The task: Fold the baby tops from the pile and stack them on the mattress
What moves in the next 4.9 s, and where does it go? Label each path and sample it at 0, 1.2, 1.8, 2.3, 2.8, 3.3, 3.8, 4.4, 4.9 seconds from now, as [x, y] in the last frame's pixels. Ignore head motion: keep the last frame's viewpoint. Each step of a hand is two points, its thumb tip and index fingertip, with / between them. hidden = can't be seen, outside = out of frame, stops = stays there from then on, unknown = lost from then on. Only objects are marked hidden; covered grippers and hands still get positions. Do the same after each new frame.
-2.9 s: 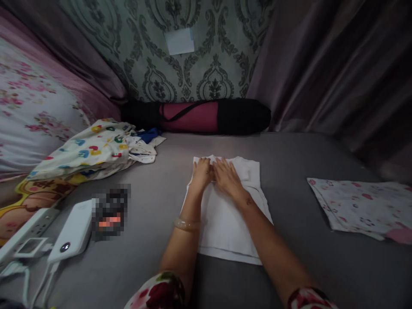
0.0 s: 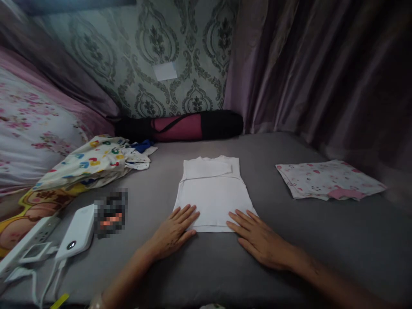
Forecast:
white baby top: [214, 194] [213, 190] [214, 196] [215, 183] stops
left hand: [192, 232]/[200, 213] [164, 220]/[178, 213] [166, 221]/[172, 217] [179, 173]/[181, 176] [184, 170]/[185, 168] [184, 171]/[183, 172] [183, 179]/[179, 186] [184, 194]/[179, 197] [180, 194]/[177, 197]
right hand: [241, 241]/[227, 224] [269, 216]/[253, 210] [276, 224]/[263, 217] [247, 167]/[245, 170] [241, 166]/[243, 168] [240, 168]/[244, 171] [249, 175]/[248, 183] [244, 190]/[246, 195] [247, 194]/[251, 199]

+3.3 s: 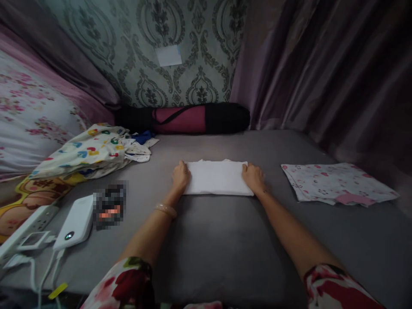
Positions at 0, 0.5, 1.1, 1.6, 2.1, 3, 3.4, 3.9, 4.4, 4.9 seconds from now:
left hand: [186, 166]/[184, 167] [184, 175]/[180, 182] [185, 190]/[180, 193] [181, 190]/[177, 193] [214, 178]/[213, 170] [213, 173]/[212, 165] [209, 172]/[203, 165] [199, 171]/[191, 165] [200, 169]/[192, 163] [207, 170]/[204, 164]
right hand: [245, 166]/[248, 169] [254, 174]/[252, 182] [247, 190]/[250, 195] [250, 194]/[254, 199] [216, 177]/[213, 167] [214, 175]/[213, 165] [224, 173]/[229, 164] [232, 171]/[238, 163] [233, 168]/[237, 161] [215, 172]/[219, 163]

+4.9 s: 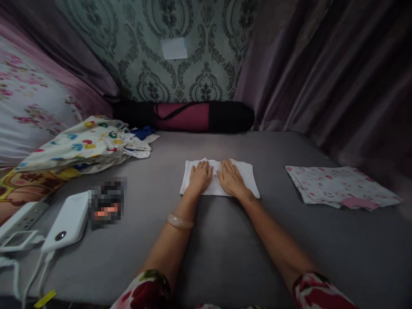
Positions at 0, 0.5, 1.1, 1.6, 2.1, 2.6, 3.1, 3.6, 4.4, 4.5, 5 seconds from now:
left hand: [211, 169]/[208, 163] [192, 160]/[195, 156] [178, 157]/[180, 154] [184, 156]/[186, 152] [214, 173]/[216, 165] [219, 175]/[213, 165] [207, 171]/[199, 164] [219, 174]/[213, 165] [208, 168]/[200, 163] [205, 168]/[197, 162] [214, 169]/[208, 161]
right hand: [220, 171]/[223, 162] [208, 170]/[212, 162] [185, 173]/[189, 162] [187, 173]/[187, 163] [217, 175]/[217, 164] [223, 173]/[229, 163] [234, 170]/[239, 163] [222, 174]/[224, 163] [236, 169]/[240, 162] [237, 169]/[241, 162] [226, 169]/[228, 161]

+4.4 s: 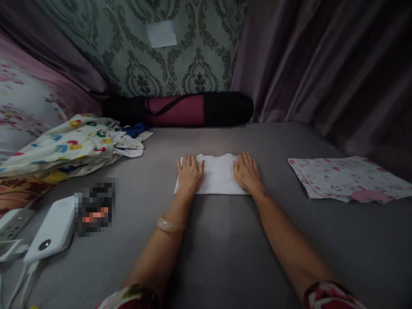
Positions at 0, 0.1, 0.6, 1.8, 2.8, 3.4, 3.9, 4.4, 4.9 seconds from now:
white baby top: [218, 174] [218, 174] [218, 174] [215, 174] [222, 134] [218, 167] stops
left hand: [203, 164]/[195, 158] [201, 164]/[192, 158] [210, 165]/[204, 157] [191, 161]/[193, 158] [189, 130]/[189, 128] [183, 176]/[191, 176] [207, 162]/[212, 155] [217, 162]/[214, 155] [219, 162]/[217, 155]
right hand: [233, 164]/[238, 156] [235, 164]/[240, 156] [223, 164]/[226, 155] [241, 159]/[237, 155] [261, 135]/[256, 131] [253, 178]/[247, 176] [223, 158]/[221, 149] [219, 165]/[217, 156] [221, 163]/[220, 155]

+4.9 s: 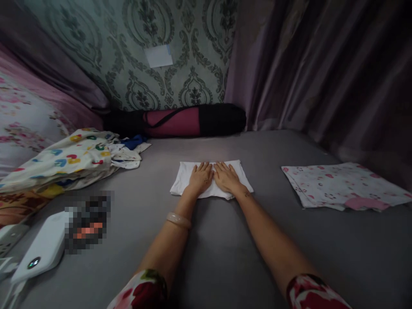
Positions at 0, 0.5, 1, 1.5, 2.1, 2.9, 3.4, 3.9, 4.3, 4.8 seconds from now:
left hand: [213, 172]/[212, 165] [213, 173]/[210, 166] [194, 168]/[189, 164] [186, 163]/[185, 160] [176, 160]/[176, 158] [172, 159]/[176, 156] [196, 171]/[200, 166] [198, 169]/[195, 165] [199, 171]/[195, 166] unknown
right hand: [216, 173]/[215, 164] [223, 170]/[224, 162] [231, 168]/[233, 162] [214, 173]/[215, 163] [199, 179]/[202, 168] [174, 174]/[177, 166] [200, 171]/[203, 163] [214, 170]/[217, 163] [227, 175]/[230, 167] [248, 176]/[246, 175]

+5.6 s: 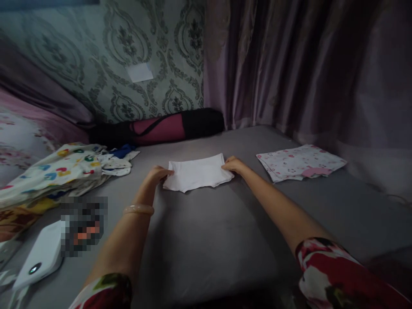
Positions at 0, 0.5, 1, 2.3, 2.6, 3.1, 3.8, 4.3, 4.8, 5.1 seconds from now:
white baby top: [198, 173] [228, 164] [307, 154] [296, 162] [293, 161] [293, 161] [293, 161] [293, 161] [293, 161] hidden
left hand: [178, 172]/[170, 174] [205, 149]/[199, 152] [280, 144]/[272, 149] [284, 169]/[276, 169] [284, 172]/[276, 169] [284, 174]/[275, 171] [232, 174]/[230, 173] [168, 176]/[162, 177] stops
right hand: [224, 169]/[223, 169] [257, 158]/[255, 158] unknown

